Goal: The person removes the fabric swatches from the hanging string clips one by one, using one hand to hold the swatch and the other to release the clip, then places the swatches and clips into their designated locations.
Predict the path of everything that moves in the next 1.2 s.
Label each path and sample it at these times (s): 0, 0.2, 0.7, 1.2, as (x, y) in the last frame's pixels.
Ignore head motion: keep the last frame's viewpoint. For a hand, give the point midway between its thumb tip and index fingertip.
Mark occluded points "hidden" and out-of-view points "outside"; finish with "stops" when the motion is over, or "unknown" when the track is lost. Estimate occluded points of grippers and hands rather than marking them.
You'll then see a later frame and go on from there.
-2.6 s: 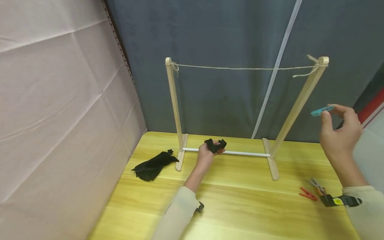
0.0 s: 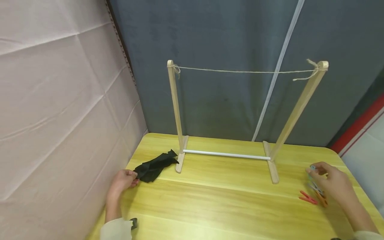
light blue clothespin: (312, 169) (310, 175) (309, 182) (308, 185)
left hand: (134, 177) (133, 177) (131, 174) (132, 160)
right hand: (312, 169) (310, 175) (307, 184) (305, 187)

